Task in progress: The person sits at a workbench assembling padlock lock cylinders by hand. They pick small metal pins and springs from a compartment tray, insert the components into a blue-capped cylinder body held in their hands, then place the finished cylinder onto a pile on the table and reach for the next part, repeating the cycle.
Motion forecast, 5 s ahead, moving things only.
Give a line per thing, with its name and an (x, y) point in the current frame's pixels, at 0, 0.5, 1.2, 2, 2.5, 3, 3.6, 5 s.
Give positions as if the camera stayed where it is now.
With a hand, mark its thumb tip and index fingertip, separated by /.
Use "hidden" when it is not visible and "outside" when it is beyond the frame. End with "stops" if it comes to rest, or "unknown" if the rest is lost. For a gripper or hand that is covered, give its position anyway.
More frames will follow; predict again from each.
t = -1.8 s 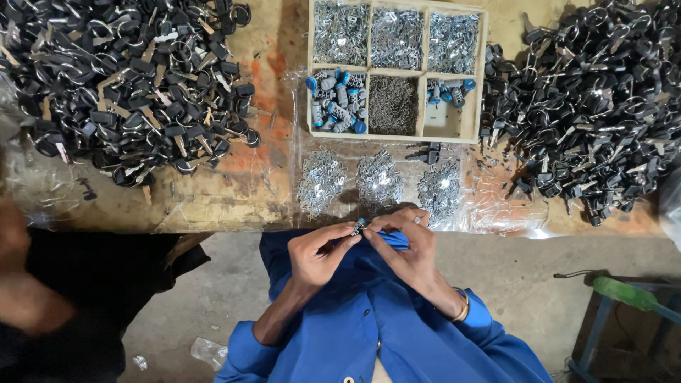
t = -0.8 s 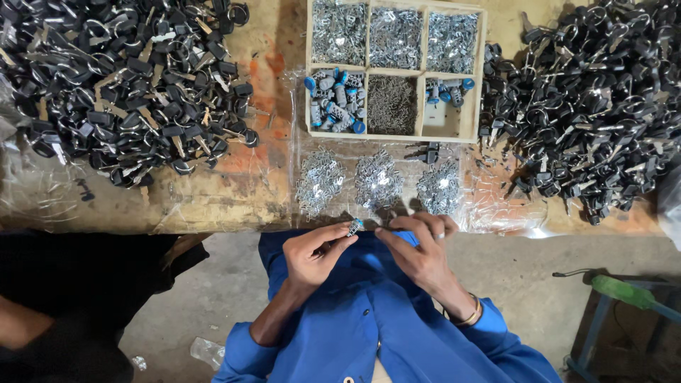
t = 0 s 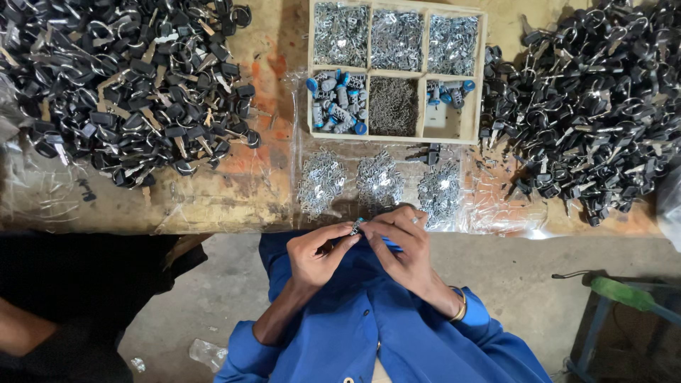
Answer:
blue-capped lock cylinder: (356, 227) (372, 235) (359, 230) (364, 229) (360, 228) (357, 227) (360, 226) (356, 245)
left hand: (354, 238)/(347, 227) (366, 247)/(361, 237) (354, 241)/(347, 229) (358, 241)/(353, 230) (356, 240)/(348, 230) (356, 239)/(347, 229) (355, 239)/(350, 229) (354, 249)/(334, 252)
right hand: (370, 235)/(366, 226) (405, 235)/(406, 226) (414, 237)/(417, 232) (370, 240)/(380, 232) (381, 237)/(380, 226) (378, 241)/(379, 235) (368, 237)/(373, 231) (368, 257)/(364, 239)

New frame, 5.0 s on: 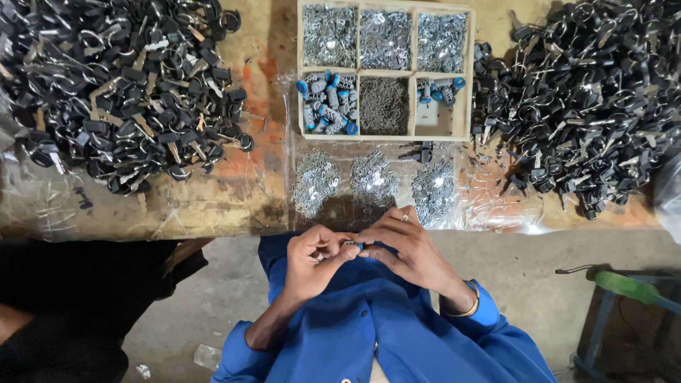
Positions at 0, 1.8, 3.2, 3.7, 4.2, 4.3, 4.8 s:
black-headed keys on a ring: hidden hidden (463, 171) (426, 159) (407, 150) (406, 150) (408, 156)
left hand: (352, 249)/(333, 253) (360, 266)/(339, 257) (409, 114)/(424, 100) (422, 100)/(434, 93) (436, 102)/(442, 100) (434, 104)/(440, 102) (384, 120)/(389, 108)
right hand: (366, 257)/(362, 239) (488, 146)/(494, 130) (441, 164)/(450, 166) (422, 161)/(437, 167) (409, 163)/(420, 146) (409, 162)/(420, 148) (420, 156)/(419, 139)

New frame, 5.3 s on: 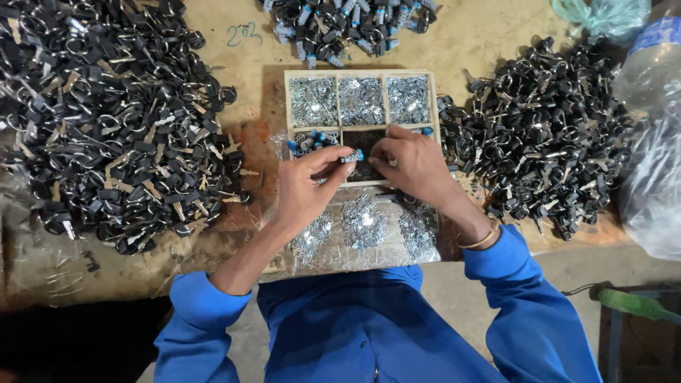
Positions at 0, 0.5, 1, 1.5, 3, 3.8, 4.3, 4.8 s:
blue-capped lock cylinder: (352, 156) (356, 166) stops
left hand: (350, 166)/(349, 149) (354, 175)/(351, 160) stops
right hand: (372, 162)/(379, 154) (367, 163)/(364, 156) (369, 164)/(363, 158) (365, 170)/(357, 163) (369, 175)/(364, 160) (369, 177)/(364, 164) (366, 170)/(363, 159) (366, 171)/(362, 161)

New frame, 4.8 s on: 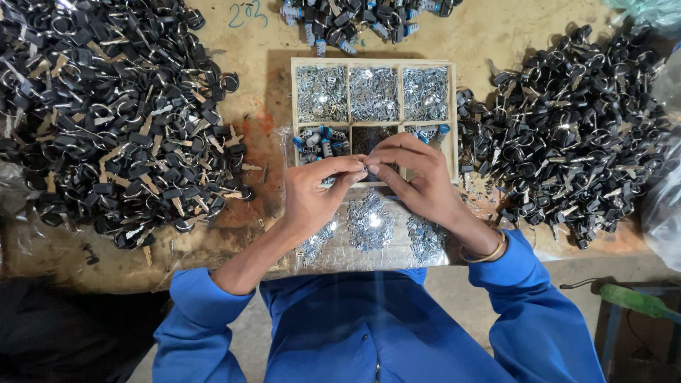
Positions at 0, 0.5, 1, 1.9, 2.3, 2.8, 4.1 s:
blue-capped lock cylinder: (364, 166) (369, 164) (368, 163) (369, 164) (369, 164) (368, 163) (351, 267)
left hand: (359, 171)/(360, 160) (357, 170)/(357, 161) (356, 170)/(357, 158) (357, 171)/(357, 161) (357, 170)/(357, 161) (355, 170)/(356, 161) (346, 276)/(340, 264)
right hand: (375, 169)/(371, 158) (380, 157)/(381, 150) (380, 163)/(378, 154) (384, 152)/(387, 146) (381, 165)/(380, 153) (398, 157)/(376, 138) (385, 274)/(386, 264)

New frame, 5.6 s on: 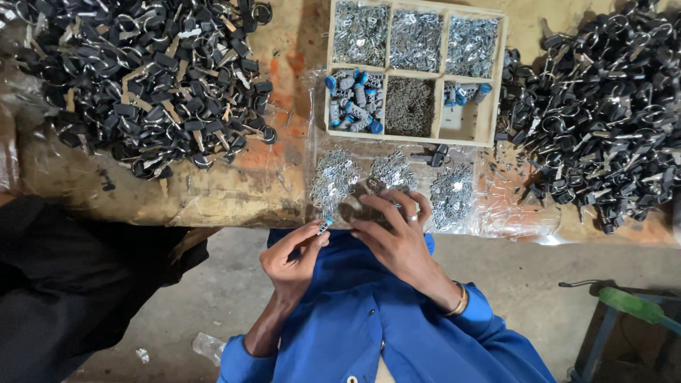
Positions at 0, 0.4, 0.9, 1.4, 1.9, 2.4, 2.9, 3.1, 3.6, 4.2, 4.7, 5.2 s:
blue-capped lock cylinder: (325, 226) (342, 227) (366, 226) (368, 228) (362, 227) (365, 226) (367, 228) (366, 227) (363, 227) (367, 226) (366, 227) (361, 225)
left hand: (320, 234)/(314, 224) (340, 236)/(334, 225) (361, 237)/(357, 225) (365, 240)/(359, 230) (359, 237)/(354, 228) stops
right hand: (355, 235)/(352, 219) (370, 243)/(368, 236) (377, 234)/(384, 226) (379, 235)/(382, 225) (386, 237)/(389, 231) (376, 232)/(385, 221) (405, 227)/(412, 210) (415, 224)/(431, 205) (408, 238)/(408, 228) (381, 235)/(385, 229) (380, 232)/(382, 217) (378, 242)/(378, 235)

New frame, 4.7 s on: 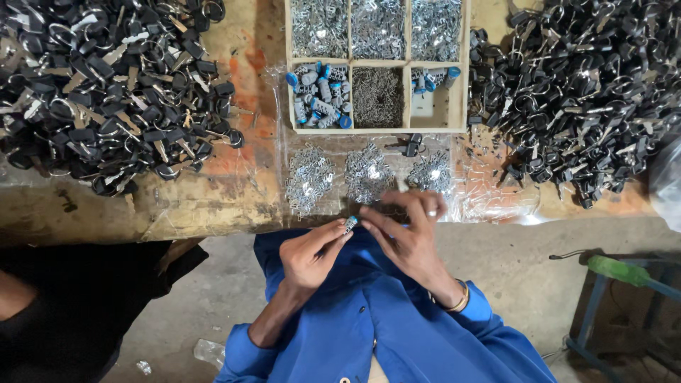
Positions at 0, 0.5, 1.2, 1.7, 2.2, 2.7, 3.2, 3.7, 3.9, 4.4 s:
blue-capped lock cylinder: (349, 223) (345, 222) (349, 221) (306, 220) (341, 221) (350, 237) (346, 234) stops
black-headed keys on a ring: (410, 145) (410, 145) (410, 145) (410, 145) (410, 145) (410, 145) (421, 151) (380, 225) (386, 218) (379, 229)
left hand: (346, 234)/(339, 225) (344, 233)/(336, 224) (339, 236)/(340, 223) (304, 229)/(295, 221) (338, 230)/(332, 221) (349, 244)/(351, 235) (349, 236)/(341, 226) (354, 238)/(345, 227) (346, 232)/(336, 224) (349, 234)/(343, 226)
right hand: (364, 227)/(364, 212) (363, 238)/(362, 231) (354, 233)/(362, 224) (336, 234)/(326, 217) (350, 232)/(353, 219) (353, 252)/(360, 234) (414, 163)/(429, 151) (367, 231)/(363, 220) (378, 226)/(378, 213) (359, 233)/(358, 219)

